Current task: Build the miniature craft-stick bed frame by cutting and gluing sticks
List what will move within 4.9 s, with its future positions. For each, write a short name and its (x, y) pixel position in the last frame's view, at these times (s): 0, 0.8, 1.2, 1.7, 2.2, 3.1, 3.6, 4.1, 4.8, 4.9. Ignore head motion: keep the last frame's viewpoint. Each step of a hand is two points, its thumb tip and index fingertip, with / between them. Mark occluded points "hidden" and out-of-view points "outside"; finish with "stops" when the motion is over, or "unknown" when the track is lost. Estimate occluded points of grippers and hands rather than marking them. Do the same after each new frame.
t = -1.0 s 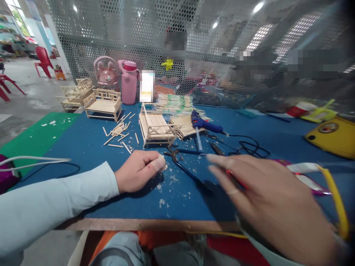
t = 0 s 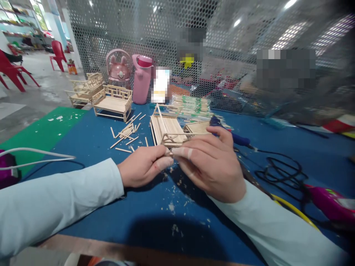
left hand: (170, 158)/(163, 165) (167, 143)/(160, 124) (166, 143)/(159, 127) (165, 141)/(160, 129) (164, 140)/(160, 130) (163, 143)/(159, 131) (165, 140)/(159, 126) (165, 143)/(158, 130) stops
right hand: (177, 153)/(175, 156) (170, 140)/(171, 146) (168, 141)/(166, 145) (182, 144)/(179, 135) (172, 141)/(173, 131) (168, 138)/(169, 131) stops

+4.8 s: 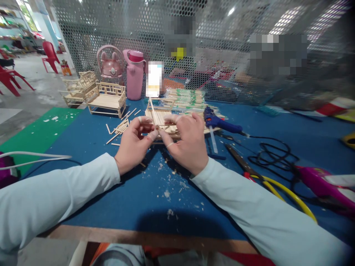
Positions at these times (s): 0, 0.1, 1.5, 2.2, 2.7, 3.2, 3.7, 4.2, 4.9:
short wooden stick piece: hidden hidden hidden hidden hidden hidden (162, 147) (166, 138) (162, 139)
left hand: (159, 132)/(151, 123) (160, 133)/(152, 123) (156, 132)/(151, 123) (157, 133)/(152, 125) (143, 136)/(143, 120) (140, 114)/(143, 104) (146, 128)/(148, 124) (165, 147)/(166, 140) (156, 136)/(155, 133)
right hand: (161, 130)/(162, 121) (161, 130)/(162, 122) (160, 129)/(160, 127) (161, 130)/(159, 127) (185, 136)/(180, 112) (156, 162)/(154, 160) (162, 151)/(165, 147) (168, 140)/(174, 135) (172, 142)/(171, 143)

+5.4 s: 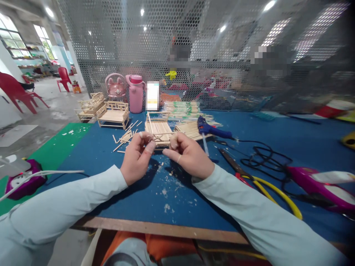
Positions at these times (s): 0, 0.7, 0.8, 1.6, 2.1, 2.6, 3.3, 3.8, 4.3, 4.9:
short wooden stick piece: (159, 146) (158, 146) (160, 145) (161, 142) (159, 153) (160, 145) (161, 144) (156, 140) (155, 139) hidden
left hand: (154, 143)/(152, 140) (154, 139)/(150, 143) (150, 134)/(147, 144) (161, 147)/(154, 136) (158, 159)/(160, 158) (159, 147)/(155, 129) (158, 148)/(157, 135) (156, 142)/(149, 126) (156, 142)/(150, 127) (155, 142)/(151, 128)
right hand: (162, 152)/(173, 147) (163, 146)/(164, 149) (164, 144)/(166, 148) (162, 148)/(163, 149) (160, 152)/(159, 156) (164, 147)/(164, 134) (164, 145)/(167, 139) (162, 141)/(156, 145) (158, 143)/(155, 147) (157, 144)/(152, 148)

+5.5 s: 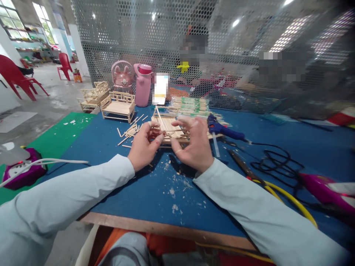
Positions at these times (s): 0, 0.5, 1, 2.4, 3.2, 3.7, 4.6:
right hand: (174, 138)/(176, 119) (168, 135)/(169, 124) (168, 135)/(169, 131) (194, 135)/(190, 120) (179, 140)/(174, 126) (168, 133)/(165, 119) (220, 111)/(227, 101)

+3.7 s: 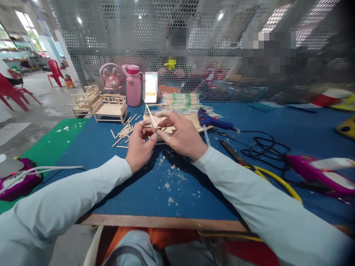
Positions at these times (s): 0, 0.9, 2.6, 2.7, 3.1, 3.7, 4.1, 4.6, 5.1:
unfinished craft-stick bed frame: (158, 125) (163, 124) (168, 119) (167, 119) (165, 120) stops
blue hot glue gun: (210, 120) (210, 120) hidden (230, 108) (204, 118) (200, 117) (204, 118) (204, 119) (201, 122)
right hand: (159, 130)/(155, 117) (204, 104)/(209, 95) unknown

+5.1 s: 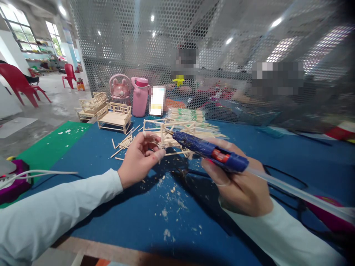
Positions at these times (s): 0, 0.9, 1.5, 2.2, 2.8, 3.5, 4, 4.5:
blue hot glue gun: (208, 151) (207, 152) (215, 150) (233, 146) (212, 147) (206, 144) (239, 128) (205, 134)
left hand: (165, 151)/(158, 141) (166, 152)/(158, 141) (165, 152)/(158, 142) (164, 151)/(157, 140) (159, 147)/(154, 138) (160, 148)/(153, 138) (160, 151)/(156, 141) (154, 157)/(146, 131)
right hand: (200, 158)/(195, 139) (199, 158)/(193, 141) (203, 155)/(200, 137) (216, 153)/(214, 136) (205, 154)/(198, 143) (204, 151)/(195, 157) (229, 137)/(229, 130) (212, 142)/(206, 136)

